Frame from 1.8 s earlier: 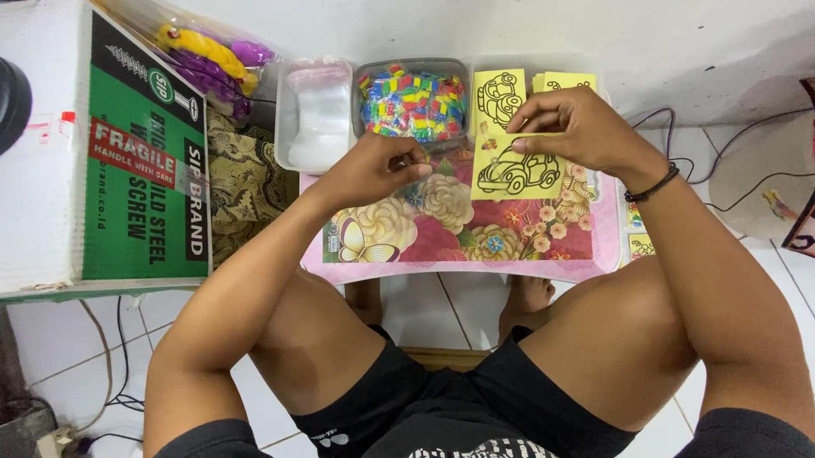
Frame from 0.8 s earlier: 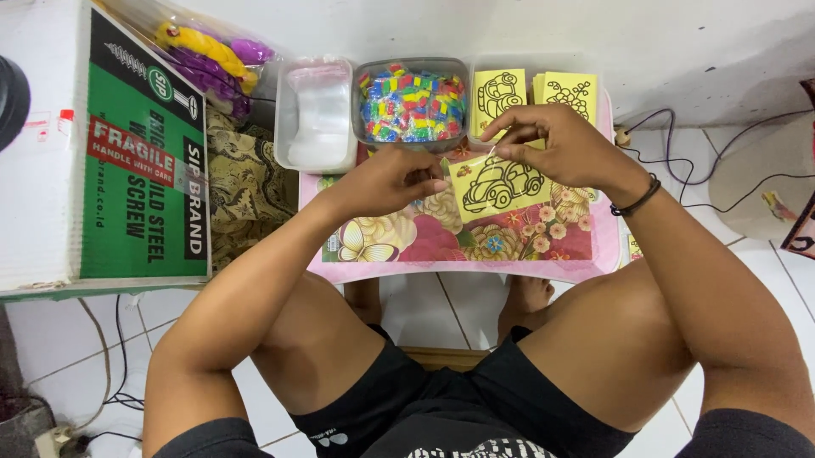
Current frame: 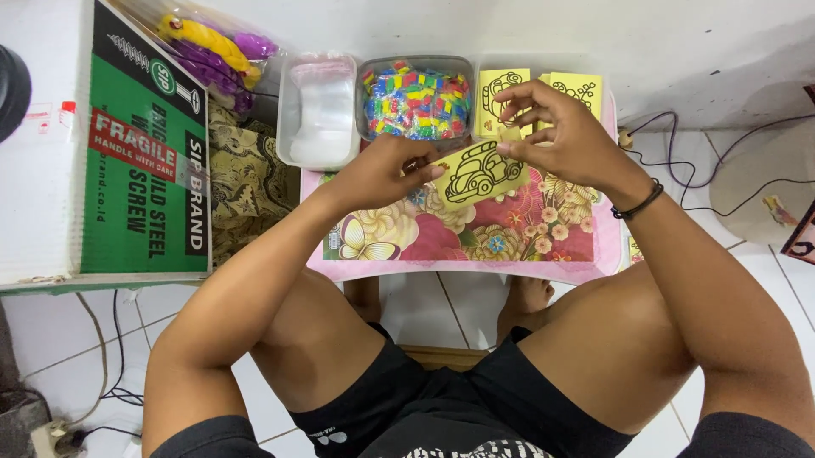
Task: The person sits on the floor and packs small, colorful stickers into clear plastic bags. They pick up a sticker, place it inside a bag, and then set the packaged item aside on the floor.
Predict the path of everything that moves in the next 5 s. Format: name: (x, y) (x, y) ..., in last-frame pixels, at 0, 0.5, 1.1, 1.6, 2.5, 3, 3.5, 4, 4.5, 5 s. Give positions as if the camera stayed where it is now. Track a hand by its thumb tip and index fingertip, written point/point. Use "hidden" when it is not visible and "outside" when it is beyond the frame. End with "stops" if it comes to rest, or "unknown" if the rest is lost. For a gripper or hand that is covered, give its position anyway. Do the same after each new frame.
yellow card with car drawing: (481, 174) (469, 165) (454, 171) (444, 177) (448, 171) (454, 146) (444, 150) (443, 160) (421, 146) (412, 138)
clear plastic bag: (443, 188) (450, 173) (454, 169) (452, 170) (455, 166) (465, 141) (458, 144) (454, 153) (437, 136) (429, 129)
left hand: (437, 170)/(429, 176) (433, 162)/(418, 168) (434, 157)/(427, 159) (433, 155)/(424, 151) (438, 168)/(424, 141) (420, 167)/(419, 131) (417, 165)/(416, 129) (425, 167)/(424, 153) (399, 147)/(395, 132) (389, 143)/(380, 130)
right hand: (506, 154)/(498, 102) (506, 149)/(500, 94) (505, 147)/(498, 87) (500, 156)/(481, 97) (483, 156)/(483, 75) (499, 132)/(509, 57) (499, 138)/(497, 71) (493, 139)/(489, 82) (494, 123)/(498, 71) (502, 110)/(502, 64)

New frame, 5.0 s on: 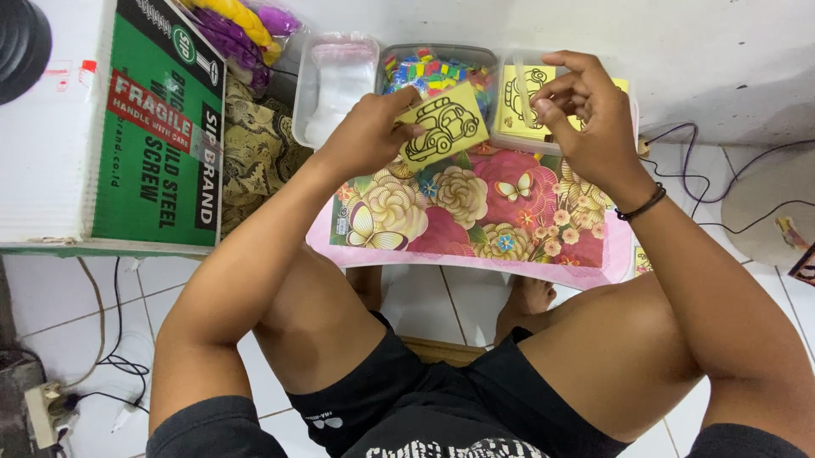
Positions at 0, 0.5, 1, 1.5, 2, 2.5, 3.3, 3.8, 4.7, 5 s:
yellow card with car drawing: (442, 127) (402, 107) (389, 124) (389, 127) (392, 131) (395, 133) (432, 153) (433, 149) (453, 157) (453, 161)
clear plastic bag: (461, 120) (419, 95) (405, 116) (405, 119) (409, 123) (412, 125) (451, 147) (453, 143) (470, 148) (471, 153)
strip of small multicolored packets: hidden hidden hidden hidden hidden (486, 73) (540, 107) (519, 126) (488, 123) (482, 138)
left hand: (418, 131)/(410, 117) (379, 115)/(369, 99) (367, 128)/(364, 103) (366, 129)/(363, 108) (368, 132)/(366, 109) (372, 135)/(369, 113) (413, 147)/(401, 140) (414, 144)/(398, 140) (433, 154)/(429, 135) (432, 159)/(432, 144)
right hand: (540, 106)/(546, 58) (491, 127)/(482, 108) (445, 136)/(446, 108) (457, 117)/(456, 100) (469, 95)/(468, 66) (490, 73)/(494, 65) (556, 96)/(552, 86) (543, 117)/(531, 102) (511, 129)/(525, 99) (508, 142)/(519, 100)

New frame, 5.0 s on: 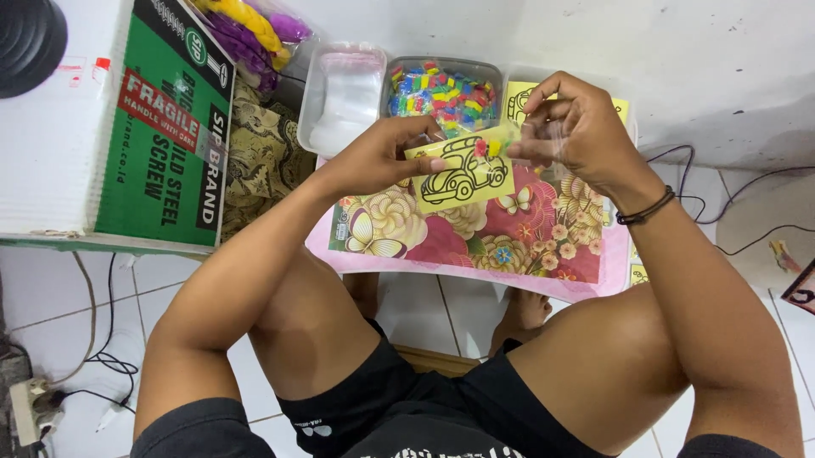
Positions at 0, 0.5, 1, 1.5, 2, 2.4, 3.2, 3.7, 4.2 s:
yellow card with car drawing: (461, 169) (471, 175) (471, 168) (478, 165) (473, 161) (421, 107) (412, 125) stops
clear plastic bag: (479, 162) (491, 167) (491, 167) (496, 164) (492, 159) (442, 104) (426, 124) stops
strip of small multicolored packets: (490, 148) (473, 161) (468, 150) (463, 140) (458, 132) (402, 78) (402, 98) (404, 103) (405, 104)
left hand: (441, 166)/(441, 152) (454, 161)/(458, 136) (449, 156)/(453, 164) (440, 148)/(445, 168) (435, 139)/(435, 166) (388, 91)/(392, 114) (392, 109)/(374, 133) (394, 112)/(378, 136) (395, 114)/(381, 135)
right hand: (515, 153)/(528, 113) (493, 163)/(497, 149) (488, 156)/(497, 147) (489, 143)/(499, 140) (495, 122)/(510, 144) (534, 72)/(520, 101) (429, 205)/(414, 179) (437, 192)/(418, 183) (430, 188)/(417, 177)

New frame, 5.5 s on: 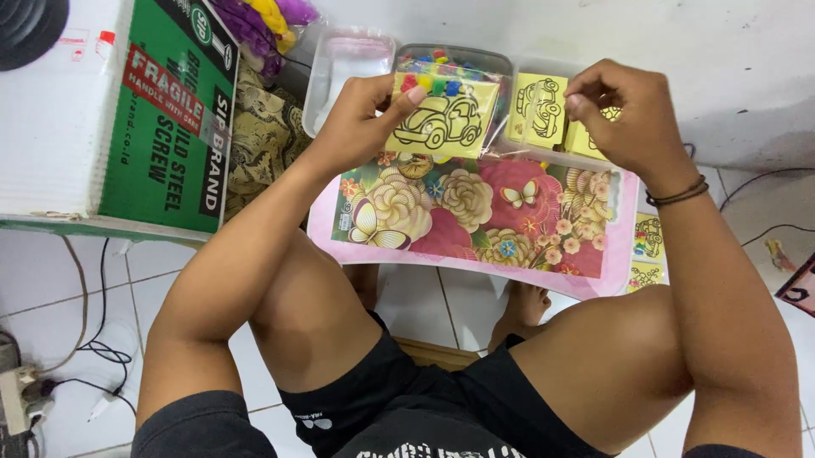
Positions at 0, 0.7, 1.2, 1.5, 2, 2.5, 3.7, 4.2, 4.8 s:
yellow card with car drawing: (441, 118) (456, 108) (484, 107) (501, 122) (503, 120) (495, 115) (483, 99) (544, 105) (502, 155)
clear plastic bag: (453, 118) (480, 105) (504, 100) (516, 115) (518, 113) (513, 109) (504, 87) (548, 97) (503, 139)
strip of small multicolored packets: (430, 85) (436, 75) (457, 79) (471, 99) (477, 98) (470, 92) (458, 84) (538, 125) (497, 178)
left hand: (421, 93)/(393, 124) (417, 88)/(427, 110) (439, 93)/(459, 106) (454, 114)/(469, 125) (489, 164)/(478, 134) (480, 155)/(472, 128) (475, 145)/(463, 116) (477, 168)/(459, 98) (464, 126)/(444, 88)
right hand: (573, 104)/(570, 98) (575, 92)/(575, 90) (553, 106)/(554, 93) (552, 125)/(549, 110) (555, 113)/(556, 102) (570, 93)/(556, 100) (554, 108)/(607, 14) (587, 94)/outside (543, 137)/(583, 52)

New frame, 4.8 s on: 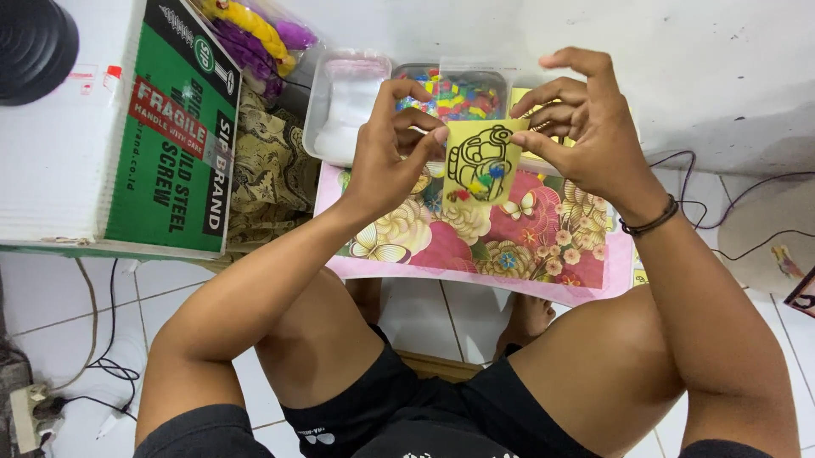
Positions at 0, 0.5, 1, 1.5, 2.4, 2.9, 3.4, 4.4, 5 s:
yellow card with car drawing: (483, 162) (473, 151) (478, 146) (484, 156) (499, 122) (681, 91) (756, 361) (629, 402) (628, 394)
clear plastic bag: (483, 146) (476, 137) (478, 143) (484, 156) (499, 122) (681, 91) (756, 361) (629, 402) (628, 394)
strip of small multicolored packets: (479, 184) (468, 169) (478, 162) (488, 178) (496, 142) (675, 114) (747, 363) (628, 404) (626, 397)
left hand: (445, 135)/(424, 100) (443, 138)/(450, 108) (440, 124)/(434, 122) (447, 139)/(440, 103) (445, 128)/(432, 103) (451, 176)/(466, 161) (439, 178)/(454, 165) (407, 182)/(405, 170) (405, 193)/(402, 182)
right hand: (522, 144)/(554, 63) (514, 144)/(507, 108) (518, 125)/(518, 122) (523, 118)/(521, 91) (538, 119)/(543, 73) (741, 91)/(716, 70) (771, 390)/(775, 378) (640, 417)/(661, 410) (644, 410)/(648, 398)

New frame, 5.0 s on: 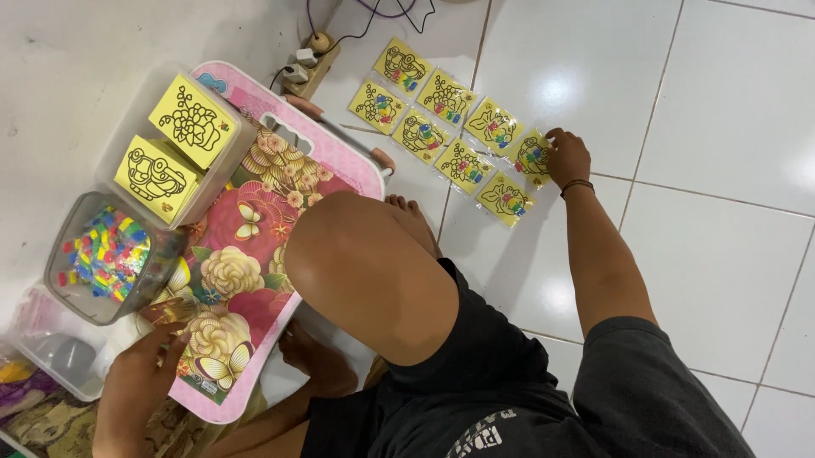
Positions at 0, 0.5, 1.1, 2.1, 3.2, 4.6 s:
left hand: (183, 340)/(180, 331) (178, 344)/(173, 333) (174, 345)/(170, 333) (178, 342)/(175, 335) (205, 360)/(210, 343) (205, 357)/(205, 340)
right hand: (554, 151)/(548, 140) (553, 150)/(548, 139) (522, 168)/(531, 151) (529, 160)/(527, 151) (199, 273)/(194, 251) (56, 365)/(52, 366)

